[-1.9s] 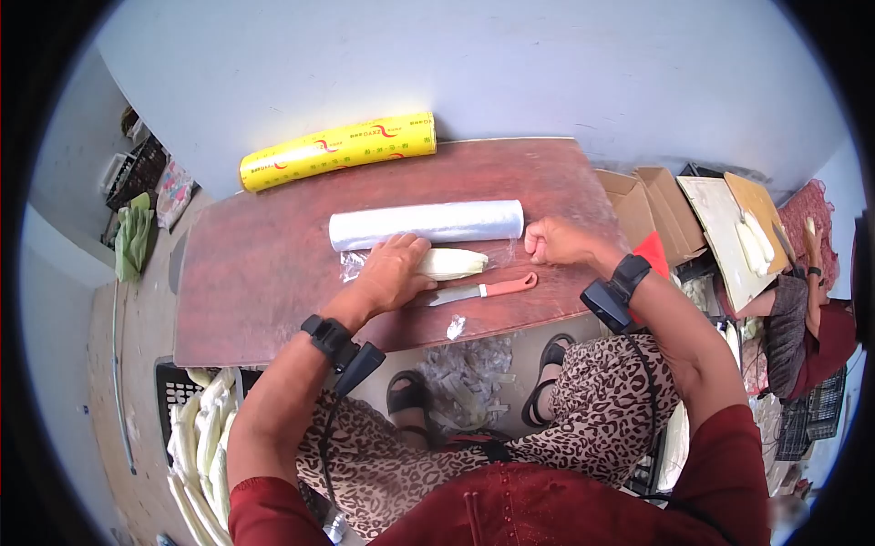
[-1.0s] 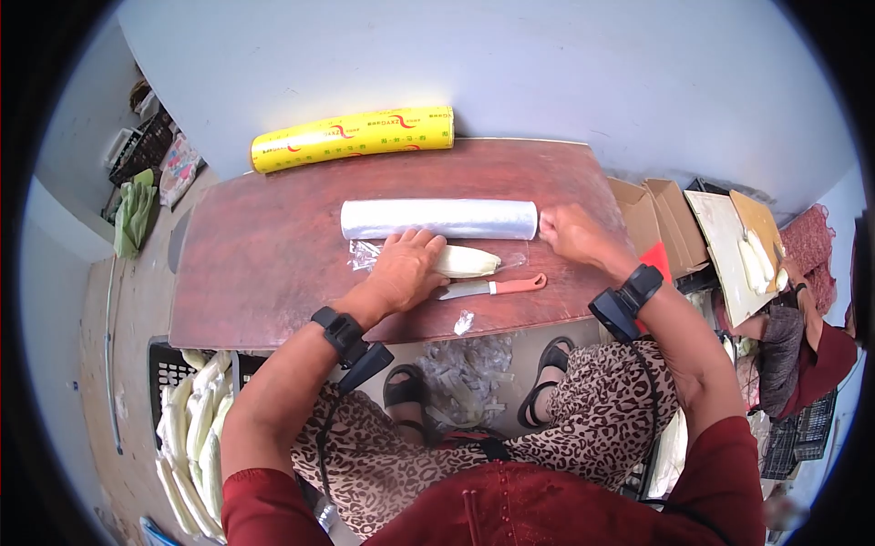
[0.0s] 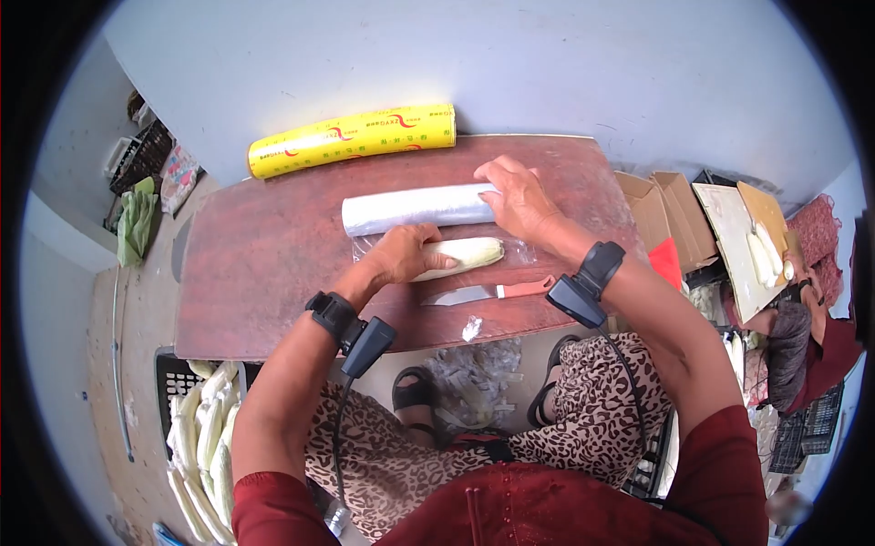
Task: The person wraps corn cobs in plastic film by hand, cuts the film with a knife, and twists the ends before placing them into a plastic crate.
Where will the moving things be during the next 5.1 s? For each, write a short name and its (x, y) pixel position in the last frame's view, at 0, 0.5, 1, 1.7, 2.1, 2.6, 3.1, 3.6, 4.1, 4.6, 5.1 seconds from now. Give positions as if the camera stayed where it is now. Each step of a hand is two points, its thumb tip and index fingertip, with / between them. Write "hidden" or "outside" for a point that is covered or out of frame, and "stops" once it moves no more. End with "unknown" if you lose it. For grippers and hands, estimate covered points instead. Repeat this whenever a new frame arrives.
husked white corn cob: (450, 257) (433, 261) (438, 262) (439, 264) (428, 275) (438, 273) (455, 265) (454, 258) (458, 272) stops
clear plastic film roll: (435, 207) (442, 226) (442, 226) (442, 226) (442, 226) (442, 226) (446, 229) (447, 220) (455, 213) (459, 194) (456, 196)
left hand: (452, 266)/(436, 245) (426, 245)/(417, 245) (425, 270)/(416, 239) (434, 290)/(420, 260) (373, 298)/(364, 273) (445, 291)/(441, 245) (450, 291)/(449, 252) (448, 280)/(446, 244) (449, 292)/(453, 253) stops
right hand: (483, 202)/(479, 184) (470, 279)/(464, 251) (471, 277)/(465, 254) (465, 283)/(454, 253) (461, 286)/(451, 264) (461, 281)/(449, 259) (460, 238)/(450, 207) (464, 231)/(462, 202) (467, 237)/(469, 206) (500, 190)/(501, 180) (506, 205)/(494, 185)

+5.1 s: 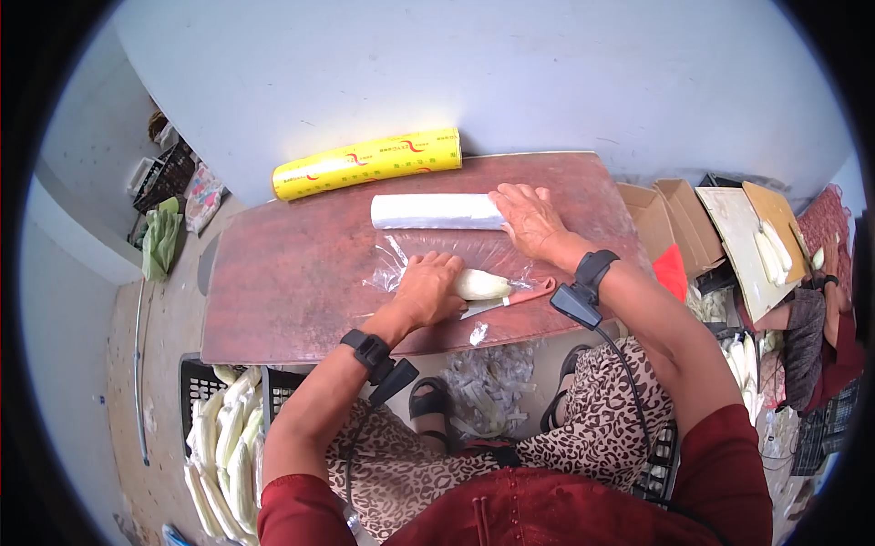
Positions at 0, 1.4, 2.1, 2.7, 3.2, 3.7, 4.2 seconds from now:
husked white corn cob: (465, 284) (454, 284) (455, 276) (454, 276) (455, 286) (449, 280) (444, 280)
knife with orange handle: (506, 300) (506, 300) (500, 305) (526, 278) (478, 248) (436, 256) (422, 253)
left hand: (459, 306)/(459, 268) (349, 264)/(352, 251) (428, 286)/(433, 268) (430, 295)/(433, 265) (428, 307)/(431, 272) (427, 301)/(423, 264) (425, 301)/(423, 264)
right hand: (507, 218)/(494, 200) (538, 280)/(525, 266) (521, 307)/(515, 299) (546, 287)/(539, 278) (496, 257)/(492, 251) (454, 259)/(449, 258) (441, 260)/(438, 258)

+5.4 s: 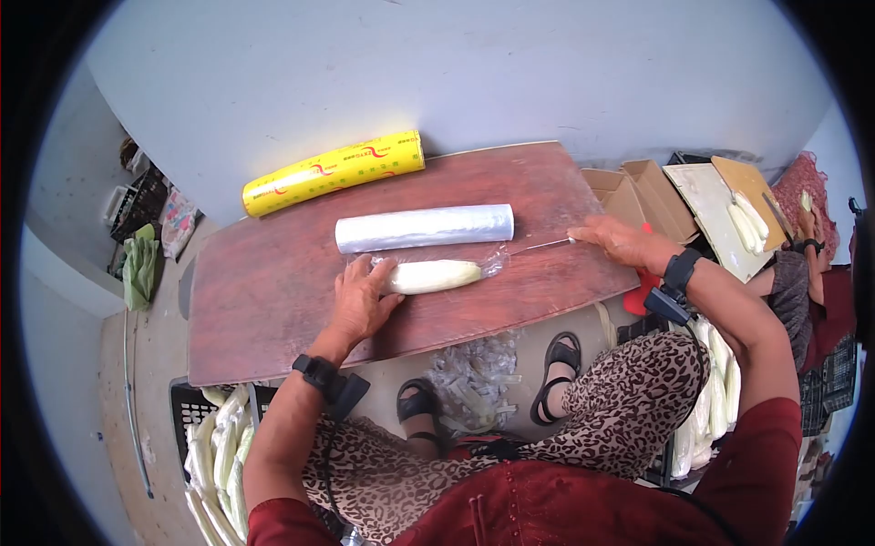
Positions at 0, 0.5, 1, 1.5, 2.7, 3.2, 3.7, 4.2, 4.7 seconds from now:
husked white corn cob: (429, 277) (434, 275) (434, 276) (433, 277) (444, 291) (441, 291) (434, 283) (412, 292) (339, 307)
knife with orange handle: (566, 242) (591, 222) (554, 231) stops
left hand: (395, 298)/(389, 263) (428, 297)/(423, 260) (430, 296)/(424, 265) (431, 294)/(426, 259) (447, 313)/(433, 279) (437, 318)/(433, 275) (425, 308)/(418, 271) (398, 313)/(397, 278) (329, 329)/(331, 304)
right hand: (592, 243)/(574, 238) (596, 233)/(600, 229) (556, 236)/(558, 219) (448, 299)/(438, 266) (444, 244)/(437, 215) (437, 245)/(432, 215) (434, 255)/(420, 224) (445, 250)/(426, 220) (448, 251)/(428, 219)

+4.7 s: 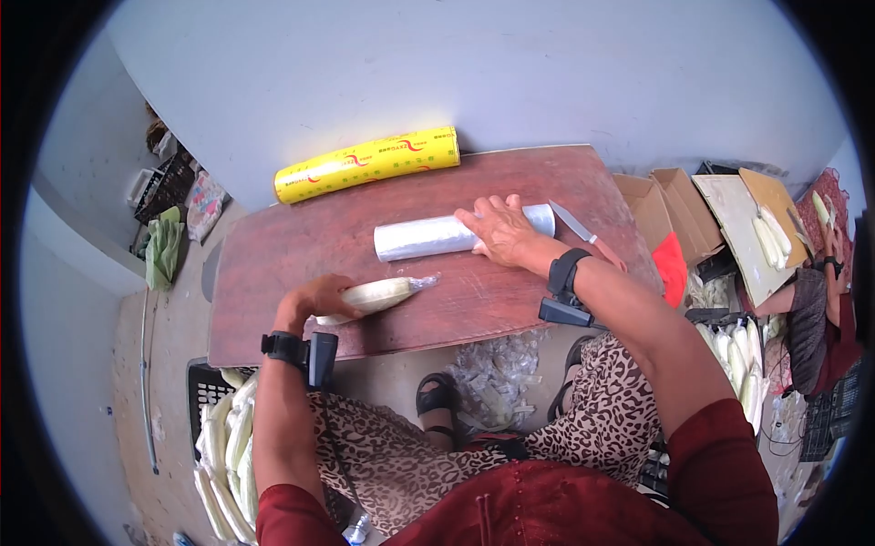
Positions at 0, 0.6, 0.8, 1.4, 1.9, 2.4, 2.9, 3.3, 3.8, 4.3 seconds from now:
husked white corn cob: (366, 298) (442, 293) (442, 290) (478, 272) (486, 262) (499, 250) (512, 262) (501, 273) (478, 263) (492, 264)
left hand: (356, 318)/(358, 293) (427, 316)/(431, 288) (435, 304)/(443, 291) (453, 318)/(457, 272) (448, 293)/(443, 242) (430, 255)/(436, 233) (432, 226)/(423, 199) (501, 302)/(498, 246) (483, 293)/(469, 245) (500, 294)/(483, 250)
right hand: (478, 248)/(460, 216) (474, 231)/(467, 202) (475, 283)/(464, 253) (513, 278)/(510, 260) (521, 251)/(519, 259) (549, 233)/(538, 252) (550, 244)/(544, 263) (505, 263)/(508, 278) (554, 205)/(547, 208) (527, 225)/(529, 229)

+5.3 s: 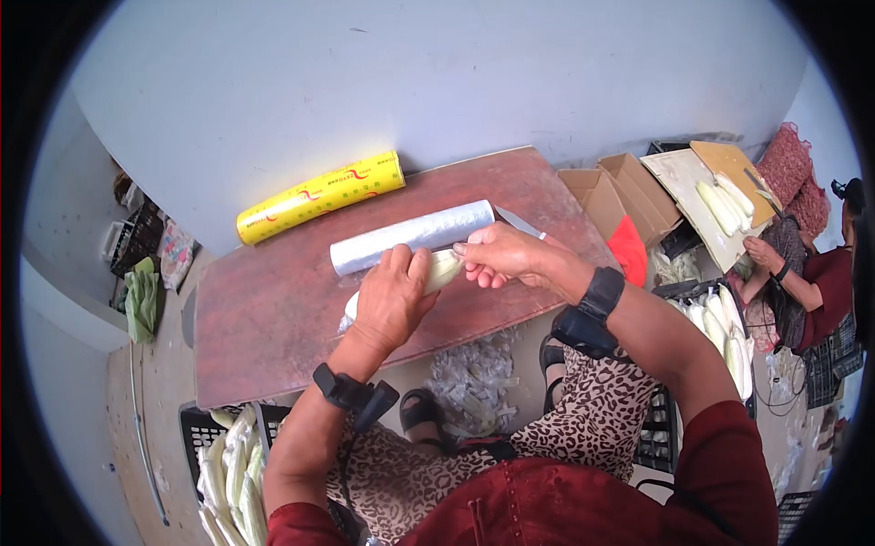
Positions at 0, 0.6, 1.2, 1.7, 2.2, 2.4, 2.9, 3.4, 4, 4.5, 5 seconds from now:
husked white corn cob: (428, 276) (427, 306) (419, 325) (398, 311) (398, 341) (403, 327) (413, 273) (428, 283) (422, 306) (424, 293) (442, 271)
left hand: (433, 296)/(423, 257) (449, 297)/(446, 272) (451, 288)/(454, 272) (415, 265)/(408, 252) (429, 288)/(425, 265) (432, 276)/(422, 258) (429, 273)/(411, 259) (451, 299)/(419, 267) (432, 277)/(434, 258) (454, 294)/(436, 250) (375, 234)/(379, 234)
right hand: (454, 246)/(470, 268) (458, 245)/(464, 254) (454, 260)/(456, 260) (479, 209)/(474, 209) (398, 335)/(369, 321) (427, 260)/(415, 254) (444, 231)/(452, 239) (427, 253)/(436, 259) (427, 231)/(427, 237) (429, 239)/(430, 242) (431, 243)/(443, 241)

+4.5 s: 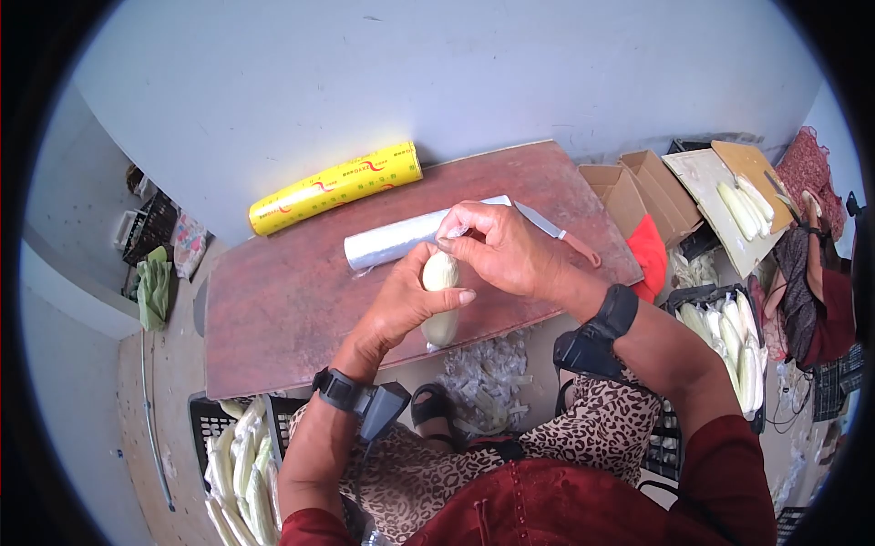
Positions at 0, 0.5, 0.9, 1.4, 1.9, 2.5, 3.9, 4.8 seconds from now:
husked white corn cob: (440, 295) (459, 273) (457, 273) (443, 294) (457, 296) (469, 292) (448, 290) (456, 307)
left hand: (472, 297)/(454, 249) (390, 232)/(394, 230) (413, 235)/(445, 233) (397, 234)/(442, 240) (413, 240)/(450, 237) (421, 239)/(456, 220) (403, 228)/(438, 218) (392, 228)/(437, 218)
right hand: (446, 240)/(447, 242) (449, 244)/(461, 242) (445, 230)/(453, 230) (432, 242)/(447, 243) (432, 239)/(440, 236) (432, 222)/(440, 227) (429, 221)/(443, 230) (427, 228)/(422, 243)

